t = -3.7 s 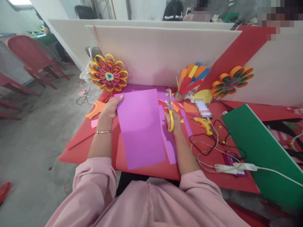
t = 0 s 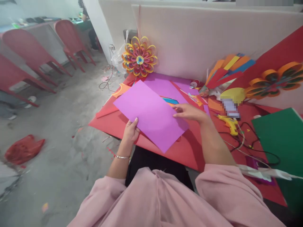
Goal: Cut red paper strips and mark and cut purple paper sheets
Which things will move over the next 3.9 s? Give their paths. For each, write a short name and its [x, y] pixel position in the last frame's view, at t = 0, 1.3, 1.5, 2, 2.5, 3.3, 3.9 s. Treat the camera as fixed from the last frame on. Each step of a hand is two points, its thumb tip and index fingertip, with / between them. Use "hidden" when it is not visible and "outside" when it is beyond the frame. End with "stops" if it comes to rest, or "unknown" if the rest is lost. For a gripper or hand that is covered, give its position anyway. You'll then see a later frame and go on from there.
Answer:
large purple paper sheet: [150, 113] [121, 122] [117, 124] [139, 121] [157, 125] [158, 129] [158, 129]
yellow-handled scissors: hidden [167, 126] [168, 128] [191, 108] [189, 109] stops
wide purple paper strip: [180, 121] [187, 109] stops
right hand: [174, 116]/[170, 110] [170, 132]/[172, 126] [171, 132]/[173, 127] [189, 116]/[191, 112] [170, 132]/[170, 124] unknown

